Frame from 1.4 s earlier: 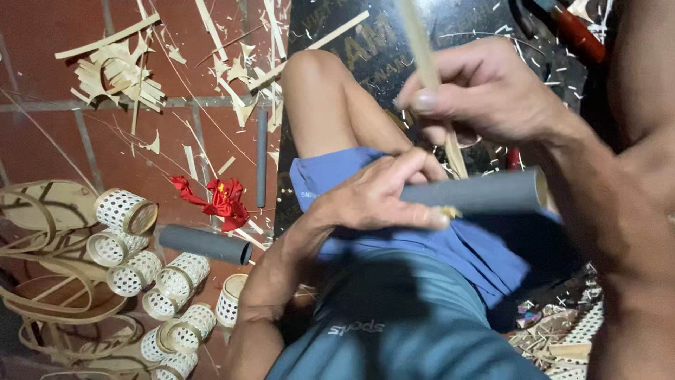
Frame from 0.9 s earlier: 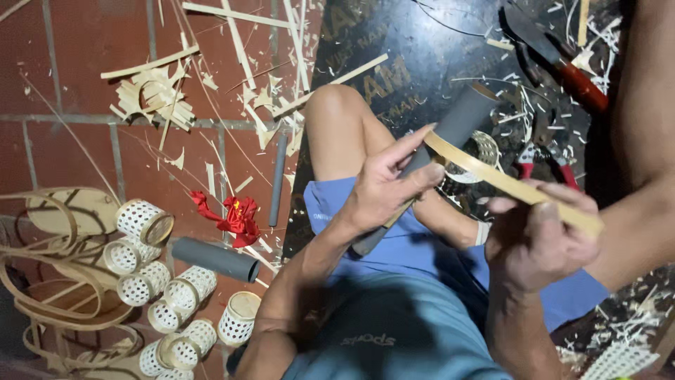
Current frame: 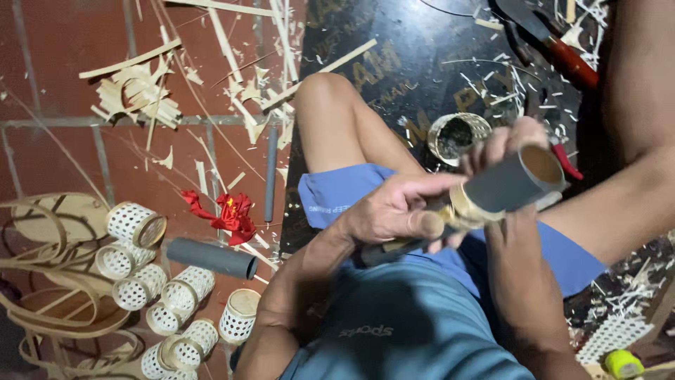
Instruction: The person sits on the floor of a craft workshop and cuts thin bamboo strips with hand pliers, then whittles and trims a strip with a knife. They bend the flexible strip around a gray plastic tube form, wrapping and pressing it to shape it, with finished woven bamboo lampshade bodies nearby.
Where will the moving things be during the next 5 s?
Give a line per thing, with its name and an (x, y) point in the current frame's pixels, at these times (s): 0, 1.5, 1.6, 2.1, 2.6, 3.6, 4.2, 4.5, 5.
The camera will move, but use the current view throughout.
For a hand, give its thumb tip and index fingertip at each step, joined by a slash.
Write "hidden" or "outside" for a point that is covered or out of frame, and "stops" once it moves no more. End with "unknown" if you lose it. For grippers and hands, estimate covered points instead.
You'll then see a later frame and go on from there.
gray plastic tube: (469, 206) (306, 163) (271, 167) (222, 163) (276, 176) (328, 177) (423, 138) (440, 143) (428, 151)
thin bamboo strip: (467, 208) (422, 114) (391, 103) (200, 73) hidden hidden hidden hidden hidden
thin bamboo strip: hidden hidden hidden hidden outside outside (573, 88) (564, 135) (543, 157)
left hand: (433, 221)/(476, 193) (320, 151)/(322, 130) (283, 147)/(285, 129) (244, 159)/(224, 147) (297, 174)/(285, 160) (317, 157)/(326, 139) (428, 142)/(432, 113) (452, 155)/(445, 110) (434, 170)/(439, 136)
right hand: (534, 159)/(511, 171) (485, 77)/(486, 90) (467, 62)/(472, 80) outside/(283, 1) (205, 43)/(200, 37) outside (532, 92)/(525, 86) (525, 124)/(515, 125) (506, 149)/(494, 152)

